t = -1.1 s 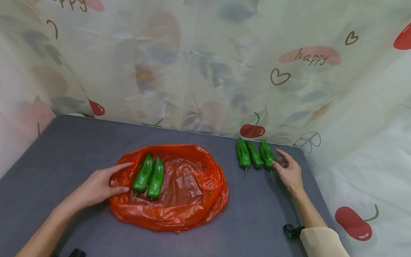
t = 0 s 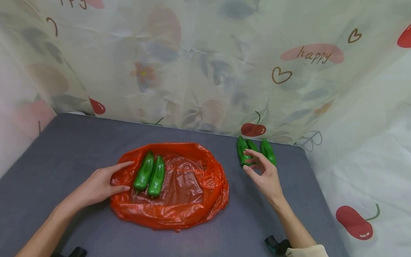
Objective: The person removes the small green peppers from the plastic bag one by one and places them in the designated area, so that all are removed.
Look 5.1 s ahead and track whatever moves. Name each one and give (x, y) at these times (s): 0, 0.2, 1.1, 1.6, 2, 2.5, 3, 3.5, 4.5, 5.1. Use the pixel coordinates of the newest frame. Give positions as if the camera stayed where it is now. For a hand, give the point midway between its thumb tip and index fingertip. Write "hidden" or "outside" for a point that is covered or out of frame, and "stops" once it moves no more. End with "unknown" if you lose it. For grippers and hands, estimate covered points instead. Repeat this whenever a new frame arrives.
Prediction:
right hand: (243, 157) (237, 158) (207, 163) (192, 168) (183, 172) (174, 173) (166, 176) (160, 179) (155, 177) (158, 178)

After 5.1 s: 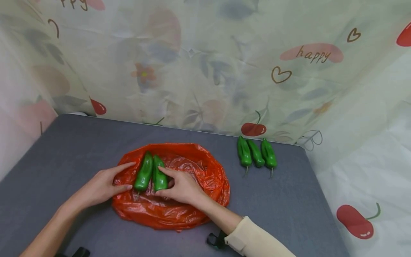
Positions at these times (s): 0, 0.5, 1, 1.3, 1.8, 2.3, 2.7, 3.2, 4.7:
small green pepper: (160, 175) (166, 175) (178, 174) (185, 173) (198, 174) (214, 174) (224, 174) (237, 177) (260, 181)
right hand: (159, 178) (166, 179) (177, 178) (184, 178) (197, 178) (213, 179) (222, 178) (235, 181) (256, 183)

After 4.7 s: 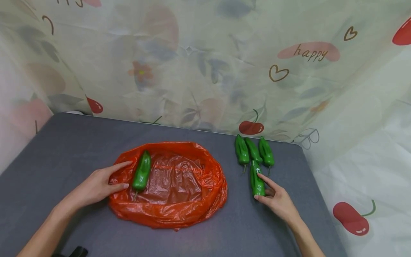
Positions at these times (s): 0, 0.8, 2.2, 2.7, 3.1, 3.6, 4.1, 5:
right hand: (254, 182) (255, 180) (231, 168) (206, 162) (193, 165) (176, 169) (159, 172) (144, 174)

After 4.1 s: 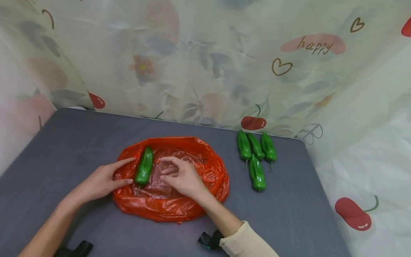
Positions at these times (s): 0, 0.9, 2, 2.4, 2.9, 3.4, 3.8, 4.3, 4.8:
small green pepper: (145, 167) (144, 167) (144, 166) (147, 165) (156, 162) (162, 161) (169, 160) (178, 159) (189, 162)
right hand: (161, 167) (147, 169) (145, 166) (148, 167) (157, 164) (163, 163) (169, 163) (178, 163) (189, 167)

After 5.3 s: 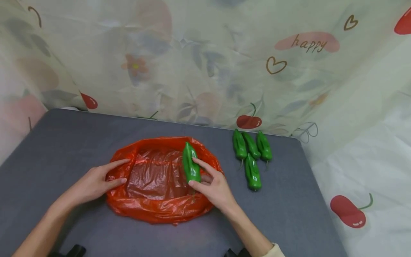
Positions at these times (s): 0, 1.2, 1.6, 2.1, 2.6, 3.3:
small green pepper: (191, 164) (231, 171) (245, 171) (256, 171) (264, 172) (268, 175)
right hand: (192, 169) (230, 175) (243, 175) (254, 175) (262, 175) (265, 176)

